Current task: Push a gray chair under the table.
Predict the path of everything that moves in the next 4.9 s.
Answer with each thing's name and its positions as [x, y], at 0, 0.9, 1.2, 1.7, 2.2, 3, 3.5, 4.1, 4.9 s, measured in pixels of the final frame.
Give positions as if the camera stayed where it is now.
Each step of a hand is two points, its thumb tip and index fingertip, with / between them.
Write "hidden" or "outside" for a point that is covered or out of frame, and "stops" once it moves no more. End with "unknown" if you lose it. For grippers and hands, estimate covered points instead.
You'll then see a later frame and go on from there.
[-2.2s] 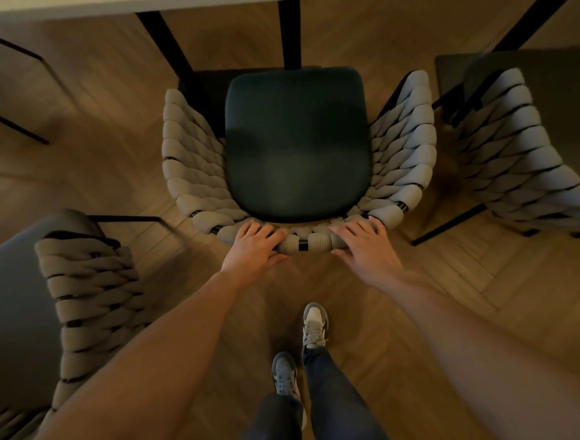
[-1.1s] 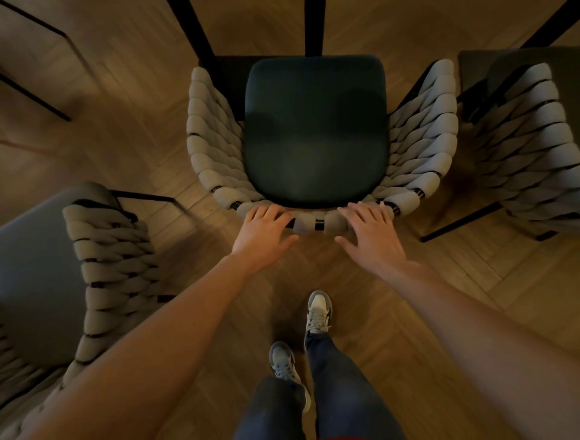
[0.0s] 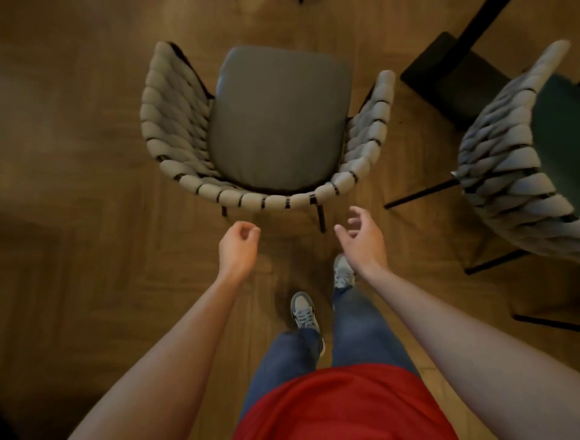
gray chair with woven backrest: [275, 132] [281, 139] [278, 136] [288, 125] [316, 108] [332, 84] [337, 87] [374, 63] [390, 60]
left hand: [255, 227]/[257, 226] [192, 162]/[187, 174] [190, 159]/[182, 170] [187, 117]/[182, 121] [220, 76]/[212, 81] [240, 33]/[229, 34] [255, 78]/[259, 76] [312, 37]/[311, 41] [334, 24]/[331, 30]
right hand: [337, 223]/[349, 207] [316, 179]/[319, 200] [310, 177]/[314, 192] [300, 167]/[310, 189] [313, 138]/[316, 159] [302, 87]/[331, 81] [278, 93]/[296, 108] [340, 43]/[348, 72] [360, 41]/[368, 61]

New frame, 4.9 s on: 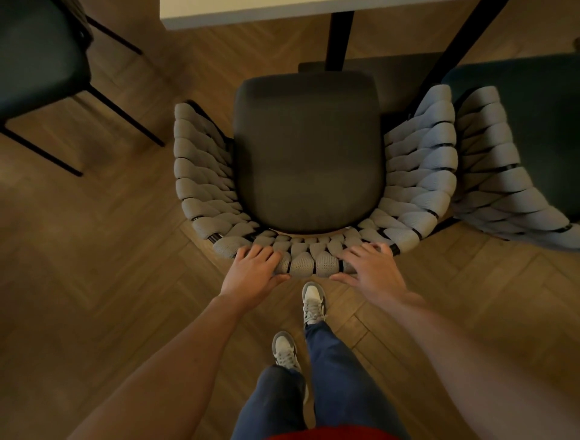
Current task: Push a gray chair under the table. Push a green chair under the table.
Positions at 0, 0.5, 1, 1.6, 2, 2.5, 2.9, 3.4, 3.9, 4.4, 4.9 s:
gray chair with woven backrest: [310, 171] [312, 171] [321, 154] stops
green chair with woven backrest: [38, 54] [38, 54] [38, 54] [38, 54] [38, 54] [38, 54] [38, 54] [38, 54] [54, 40] [55, 49] [48, 65]
left hand: [287, 273]/[277, 260] [293, 275]/[284, 255] [227, 240]/[227, 239] [70, 227]/[79, 234] outside outside outside outside outside outside outside
right hand: [330, 272]/[338, 257] [333, 274]/[340, 251] [272, 232]/[273, 224] [118, 211]/[125, 210] [33, 165]/[40, 163] outside outside outside outside outside outside

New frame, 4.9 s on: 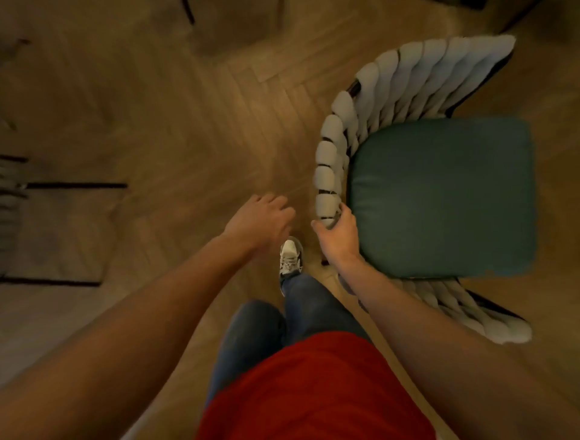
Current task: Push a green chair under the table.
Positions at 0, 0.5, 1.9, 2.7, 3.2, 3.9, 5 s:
green chair with woven backrest: [426, 191] [423, 204] [422, 169] [424, 117] [418, 118] [411, 108] [434, 42]
left hand: [293, 221]/[291, 211] [310, 185]/[331, 182] [357, 223]/[353, 194] [433, 187]/[413, 164] [398, 86]/[372, 73] [363, 61]/[341, 72] outside
right hand: [310, 219]/[336, 204] [314, 216]/[333, 211] [368, 233]/[380, 224] [445, 196]/[447, 177] outside [570, 141]/[576, 150] outside

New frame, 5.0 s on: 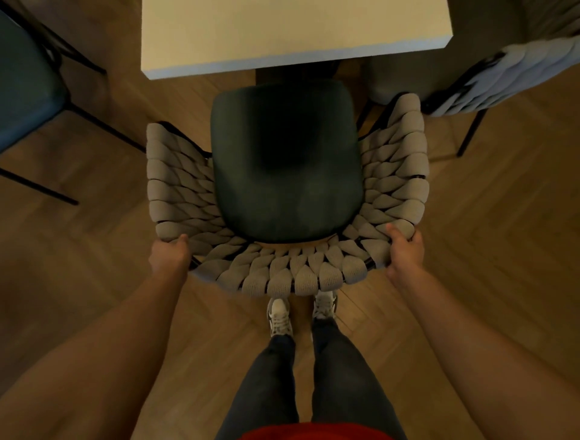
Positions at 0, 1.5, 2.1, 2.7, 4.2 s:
green chair with woven backrest: [288, 183] [324, 151] [324, 151] [324, 151] hidden
left hand: [183, 235]/[170, 245] [148, 308]/[154, 309] [2, 331]/[5, 334] outside outside
right hand: [386, 224]/[397, 222] [298, 276]/[304, 275] [115, 275]/[117, 276] outside outside

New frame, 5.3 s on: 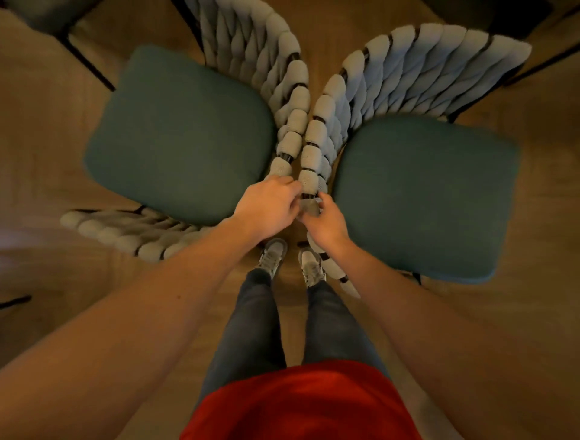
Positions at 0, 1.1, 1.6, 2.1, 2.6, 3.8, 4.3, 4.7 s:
green chair with woven backrest: [415, 181] [438, 239] [431, 238] [420, 215] [421, 191] [471, 71] [488, 41] [493, 34]
left hand: [299, 195]/[297, 195] [351, 200]/[331, 181] [368, 186]/[342, 167] [346, 194]/[325, 182] [352, 188]/[331, 180] [430, 41]/[407, 41] outside outside
right hand: [296, 209]/[312, 192] [360, 319]/[373, 291] [413, 342]/[396, 342] [435, 333]/[426, 335] [466, 304]/[473, 306] [577, 120]/[577, 128] outside outside

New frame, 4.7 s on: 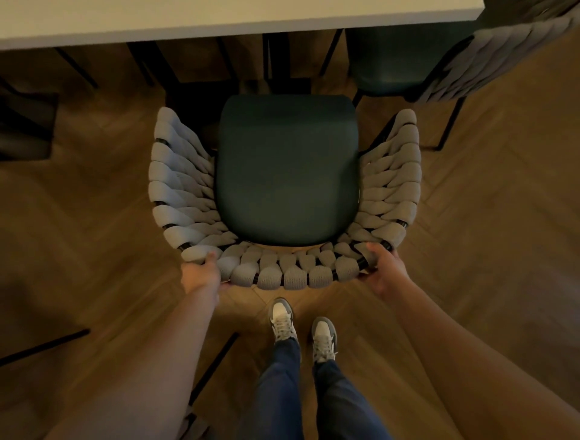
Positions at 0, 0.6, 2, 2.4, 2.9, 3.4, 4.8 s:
green chair with woven backrest: [286, 188] [267, 214] [276, 184] [276, 178] [275, 159] stops
green chair with woven backrest: [192, 428] [192, 428] [192, 428] [192, 428] [192, 428] [192, 428] outside
left hand: [215, 254]/[201, 258] [184, 302]/[173, 304] [200, 253]/[184, 256] [200, 254]/[190, 255] [235, 371]/[242, 366] outside outside
right hand: [367, 247]/[376, 240] [341, 286]/[349, 275] [351, 237]/[358, 231] [351, 232]/[358, 231] [323, 324]/[319, 323] outside outside/[168, 433]

